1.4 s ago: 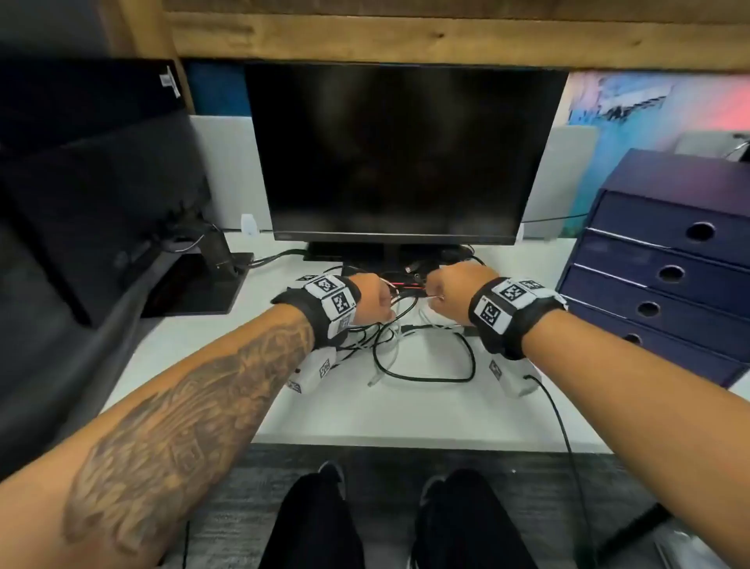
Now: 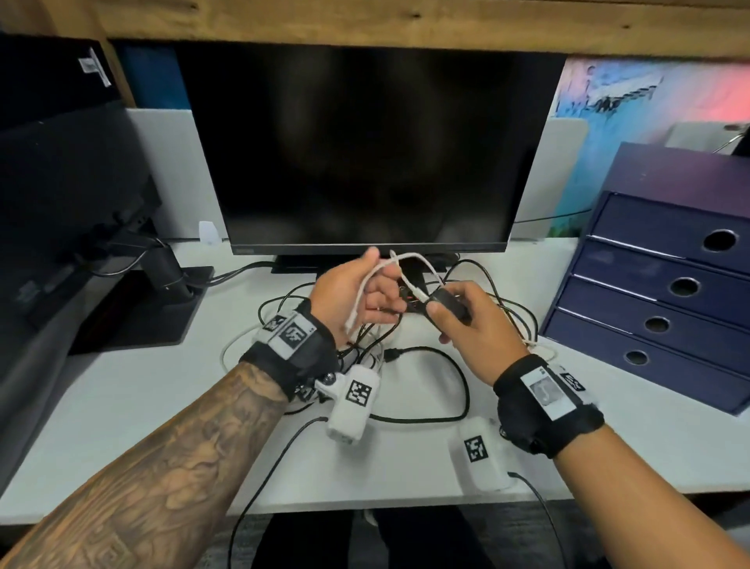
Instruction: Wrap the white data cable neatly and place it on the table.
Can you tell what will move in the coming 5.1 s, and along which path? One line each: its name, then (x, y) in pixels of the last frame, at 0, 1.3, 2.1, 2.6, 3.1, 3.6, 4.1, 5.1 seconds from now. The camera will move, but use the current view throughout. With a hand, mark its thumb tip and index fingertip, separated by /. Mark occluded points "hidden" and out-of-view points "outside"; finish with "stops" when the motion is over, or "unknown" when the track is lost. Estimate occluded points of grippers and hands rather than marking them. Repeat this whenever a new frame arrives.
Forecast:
white cable with black charger: (420, 282) (384, 322) (330, 303) (341, 336) (320, 318) (304, 271) (296, 182) (283, 322)
left hand: (375, 247)/(405, 274) (374, 300)/(384, 305) (314, 318)/(334, 319) (334, 340)/(351, 344) (309, 333)/(327, 338) (207, 283)/(219, 284) (174, 277)/(184, 276) (240, 286)/(244, 291)
right hand: (433, 301)/(437, 297) (404, 327)/(406, 296) (430, 323)/(435, 285) (373, 351)/(361, 294) (370, 333)/(374, 278) (410, 293)/(415, 300) (388, 220)/(394, 243) (296, 291)/(285, 301)

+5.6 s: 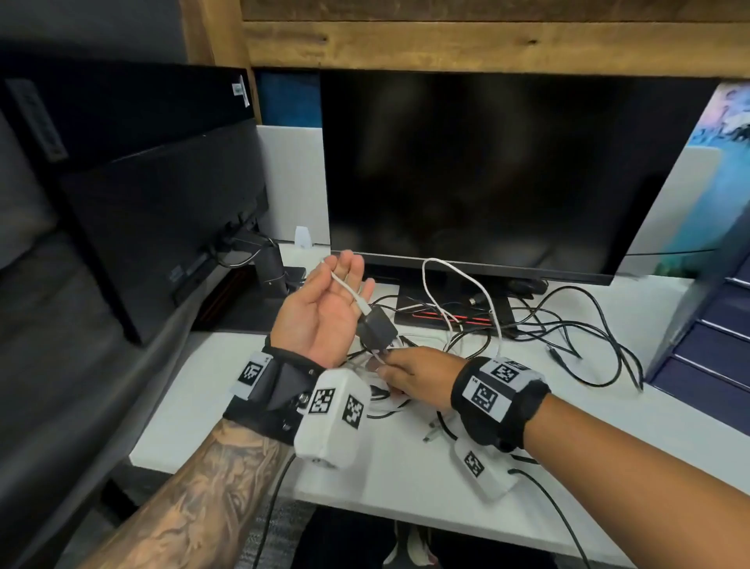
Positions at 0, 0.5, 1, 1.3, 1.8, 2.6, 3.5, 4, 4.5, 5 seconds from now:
white cable with black charger: (375, 323) (374, 308) (428, 292) (425, 292) (430, 267) (460, 289) (434, 241) (440, 235) (411, 264) (407, 250)
left hand: (333, 266)/(336, 259) (353, 254)/(359, 254) (427, 269)/(440, 299) (430, 266)/(446, 283) (420, 209)/(436, 198) (445, 286)/(440, 293) (365, 229)/(369, 252) (401, 233)/(401, 251) (372, 222)/(373, 239) (403, 215)/(406, 236)
right hand: (376, 366)/(379, 382) (395, 327)/(410, 342) (447, 268)/(444, 265) (458, 257)/(442, 250) (412, 326)/(407, 339) (455, 273)/(449, 269) (497, 252)/(497, 292) (489, 264)/(495, 252) (478, 276)/(474, 283) (442, 242)/(433, 233)

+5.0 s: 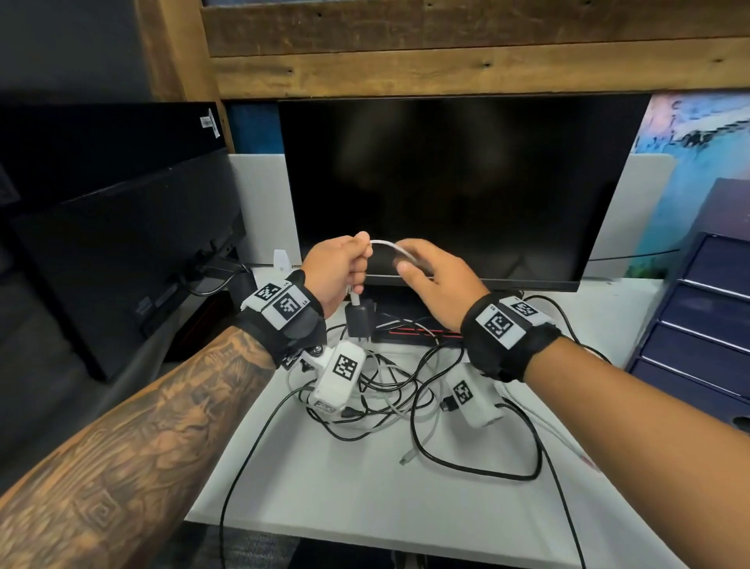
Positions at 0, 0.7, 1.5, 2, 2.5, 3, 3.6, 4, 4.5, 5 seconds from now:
white cable with black charger: (369, 270) (392, 293) (402, 284) (372, 261) (394, 290) (423, 275) (385, 273) (397, 295) (400, 299) (411, 292)
left hand: (364, 236)/(367, 257) (381, 244)/(382, 265) (387, 228)/(400, 233) (363, 217)/(373, 213) (403, 266)/(414, 279) (421, 232)/(440, 238) (387, 235)/(398, 233) (408, 257)/(420, 291) (393, 251)/(378, 276) (410, 236)/(415, 268)
right hand: (402, 261)/(394, 251) (397, 270)/(400, 285) (404, 278)/(392, 292) (386, 330)/(378, 350) (421, 253)/(420, 262) (437, 258)/(418, 256) (390, 333)/(410, 353) (425, 262)/(426, 263) (409, 273)/(415, 293) (423, 267)/(434, 285)

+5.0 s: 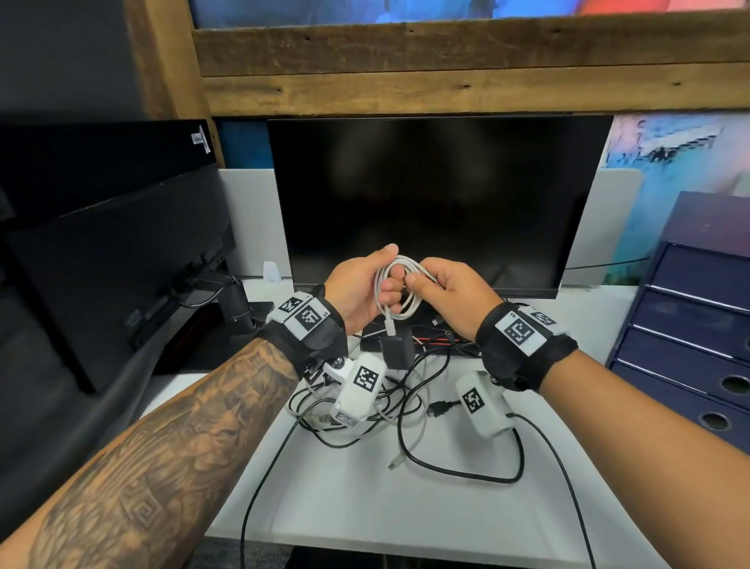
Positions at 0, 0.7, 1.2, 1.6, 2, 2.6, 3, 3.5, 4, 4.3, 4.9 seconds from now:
white cable with black charger: (396, 300) (384, 297) (391, 297) (393, 296) (395, 301) (379, 286) (360, 291) (369, 290) (359, 282) (365, 286) (390, 300)
left hand: (394, 248)/(399, 278) (386, 248)/(371, 274) (390, 250)/(376, 277) (393, 244)/(384, 280) (396, 248)/(391, 284) (371, 240)/(375, 270) (345, 240)/(349, 269) (358, 235)/(355, 269) (337, 231)/(345, 264) (353, 238)/(359, 271) (392, 269)/(404, 273)
right hand: (407, 277)/(419, 294) (427, 282)/(416, 283) (414, 280)/(399, 280) (411, 275)/(403, 273) (385, 278)/(374, 297) (403, 293)/(392, 280) (402, 308)/(396, 308) (393, 275)/(383, 275) (373, 315)/(356, 298) (365, 316)/(358, 307) (390, 262)/(396, 265)

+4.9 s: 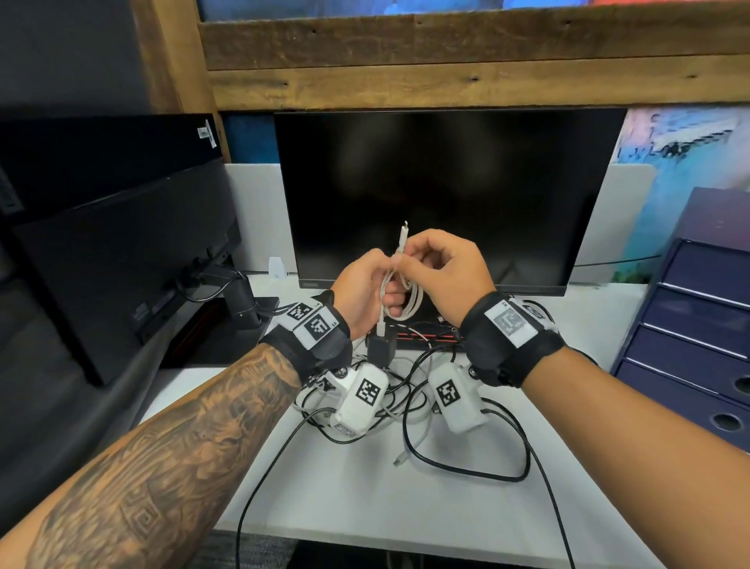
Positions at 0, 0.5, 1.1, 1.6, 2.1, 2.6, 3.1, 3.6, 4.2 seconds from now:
white cable with black charger: (396, 296) (398, 297) (395, 295) (406, 281) (407, 283) (403, 277) (398, 288) (395, 298) (389, 291)
left hand: (399, 265)/(411, 269) (400, 280)/(395, 281) (400, 280)/(405, 275) (404, 262)/(404, 253) (409, 269)/(415, 261) (406, 264)/(404, 250) (396, 273)/(404, 273) (394, 270)/(403, 279) (384, 261)/(389, 262)
right hand: (397, 258)/(403, 261) (409, 257)/(402, 239) (406, 282)/(396, 255) (425, 268)/(416, 244) (416, 268)/(433, 251) (412, 263)/(418, 251) (412, 277)/(410, 256) (412, 283)/(398, 274) (426, 271)/(416, 270)

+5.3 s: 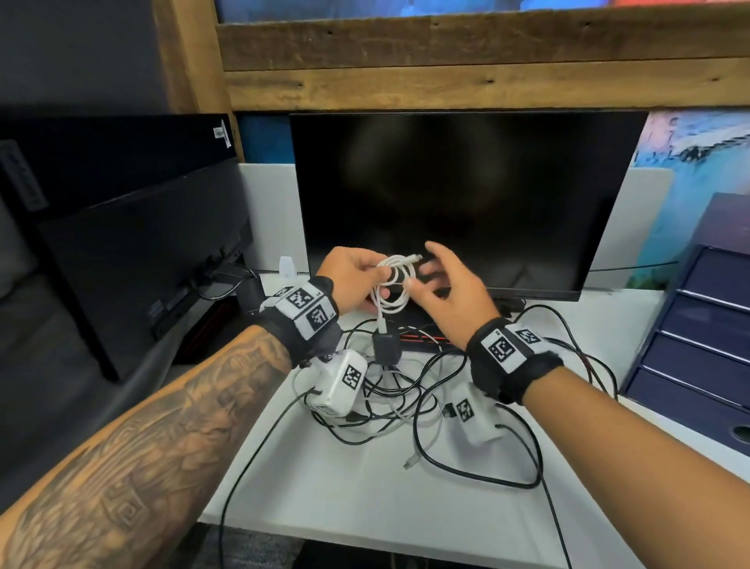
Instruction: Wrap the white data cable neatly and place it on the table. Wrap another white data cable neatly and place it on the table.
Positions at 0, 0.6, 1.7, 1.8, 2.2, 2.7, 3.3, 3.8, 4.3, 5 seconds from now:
white cable with black charger: (393, 291) (290, 306) (223, 370) (224, 371) (234, 385) stops
white data cable: (389, 389) (389, 389) (389, 389) (389, 389) (389, 389) (363, 404) (382, 398) (414, 427) (383, 447) (401, 412)
left hand: (387, 269)/(396, 265) (286, 296)/(288, 292) (224, 361)/(213, 364) (221, 357)/(211, 356) (262, 337)/(258, 339) (317, 413)/(331, 415) (357, 336)/(362, 327) (396, 405)/(378, 369) (379, 417)/(382, 403) (392, 370)/(394, 374)
right hand: (405, 281)/(419, 248) (329, 332)/(331, 303) (279, 375)/(268, 340) (283, 372)/(275, 337) (347, 340)/(346, 324) (392, 394)/(391, 387) (379, 383)/(379, 383) (430, 399)/(424, 393) (400, 429)/(396, 392) (438, 394)/(430, 389)

